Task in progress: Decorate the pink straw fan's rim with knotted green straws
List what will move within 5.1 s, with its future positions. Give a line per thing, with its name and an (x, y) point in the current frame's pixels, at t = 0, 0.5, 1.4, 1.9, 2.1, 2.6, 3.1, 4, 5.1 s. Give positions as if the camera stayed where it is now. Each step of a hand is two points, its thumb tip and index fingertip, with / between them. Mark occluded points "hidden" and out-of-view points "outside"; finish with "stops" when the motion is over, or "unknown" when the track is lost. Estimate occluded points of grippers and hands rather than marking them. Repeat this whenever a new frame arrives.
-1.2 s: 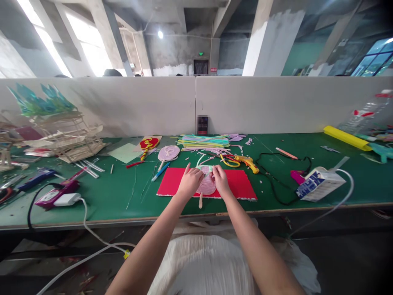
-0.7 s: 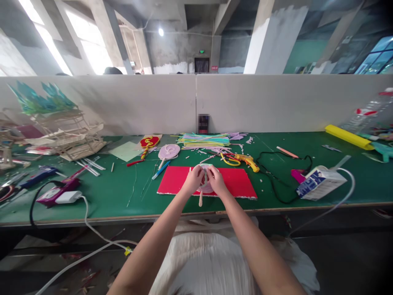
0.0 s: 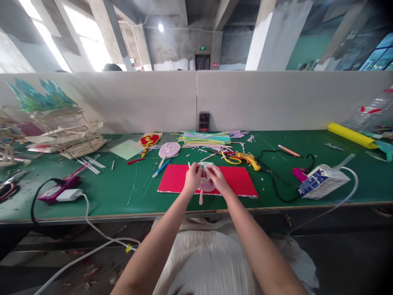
left hand: (202, 168)/(202, 171) (201, 169)/(201, 171) (201, 170)/(201, 176) (201, 171)/(200, 177) (202, 172)/(201, 178) (204, 173)/(203, 178) (204, 174)/(203, 178) (202, 172)/(201, 178) (201, 173)/(199, 179)
right hand: (207, 168)/(206, 173) (205, 170)/(205, 173) (205, 172)/(206, 175) (205, 171)/(205, 174) (205, 171)/(205, 175) (205, 171)/(206, 176) (205, 171)/(205, 176) (205, 170)/(205, 176) (214, 166)/(208, 164)

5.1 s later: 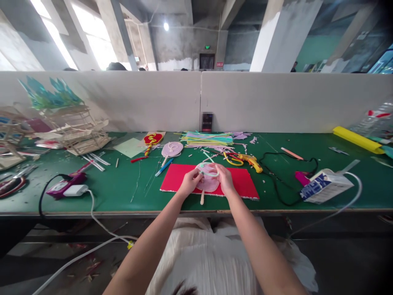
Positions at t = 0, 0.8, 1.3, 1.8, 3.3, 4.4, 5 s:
right hand: (216, 166)/(211, 165) (206, 172)/(205, 173) (206, 173)/(205, 173) (207, 172)/(207, 173) (206, 173)/(205, 177) stops

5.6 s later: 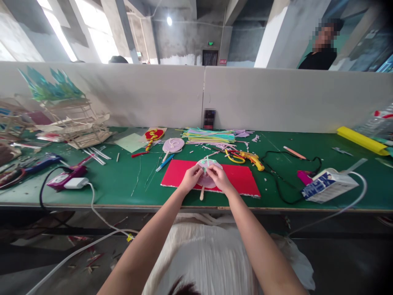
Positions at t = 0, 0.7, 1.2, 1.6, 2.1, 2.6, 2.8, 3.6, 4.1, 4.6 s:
light green straw: (205, 166) (205, 166) (204, 166) (204, 166) (216, 160) (213, 169) (215, 166) (212, 173) stops
left hand: (204, 169)/(202, 175) (203, 169)/(200, 175) (199, 165)/(200, 174) (202, 168)/(201, 175) (194, 165)/(197, 167) (198, 168)/(197, 162) (199, 169)/(197, 162) (203, 179)/(202, 170) (203, 178)/(201, 175) (202, 177)/(201, 173)
right hand: (207, 170)/(206, 174) (206, 171)/(205, 172) (205, 171)/(205, 172) (206, 171)/(206, 172) (220, 165)/(220, 165) (211, 175)/(212, 175) (222, 165)/(220, 166) (217, 167)/(218, 166) stops

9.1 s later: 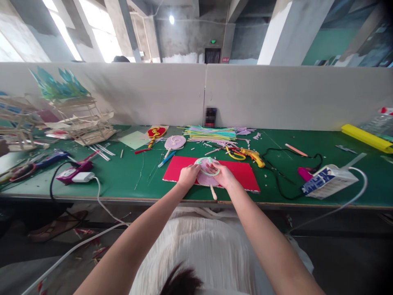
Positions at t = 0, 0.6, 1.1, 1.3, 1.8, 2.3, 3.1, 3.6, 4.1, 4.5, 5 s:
left hand: (199, 171)/(200, 170) (202, 173)/(202, 168) (201, 170)/(200, 165) (202, 169)/(202, 164) (201, 169)/(201, 170) (201, 169)/(201, 171) (203, 171)/(202, 173) (206, 173)/(203, 173) (205, 172)/(205, 166) (205, 177)/(209, 169) (205, 177)/(209, 169)
right hand: (211, 163)/(214, 162) (209, 162)/(211, 163) (206, 163)/(206, 162) (205, 165)/(205, 164) (210, 167)/(210, 162) (214, 166)/(213, 163) (212, 164)/(207, 163) (212, 165)/(207, 164) (213, 165)/(207, 164) (214, 165)/(208, 164) (211, 172)/(208, 172)

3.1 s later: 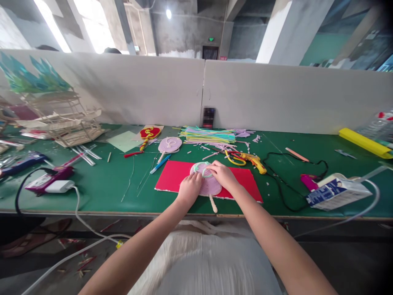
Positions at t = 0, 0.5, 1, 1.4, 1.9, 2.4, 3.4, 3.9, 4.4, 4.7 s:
yellow hot glue gun: (254, 161) (254, 161) (254, 161) (254, 161) (254, 161) (254, 161) (251, 158) (253, 152) (223, 167) (215, 169)
left hand: (201, 179)/(199, 181) (205, 181)/(201, 181) (203, 181)/(203, 174) (203, 186)/(207, 177) (203, 186)/(207, 177) (204, 187)/(209, 178) (206, 189)/(212, 182) (210, 186)/(211, 183) stops
right hand: (211, 171)/(205, 169) (211, 172)/(205, 170) (212, 172)/(205, 171) (213, 172)/(207, 171) (210, 181)/(206, 180) (212, 182)/(208, 181) (250, 162)/(259, 164) (250, 160)/(257, 159) (217, 178)/(223, 177) (211, 181)/(215, 176)

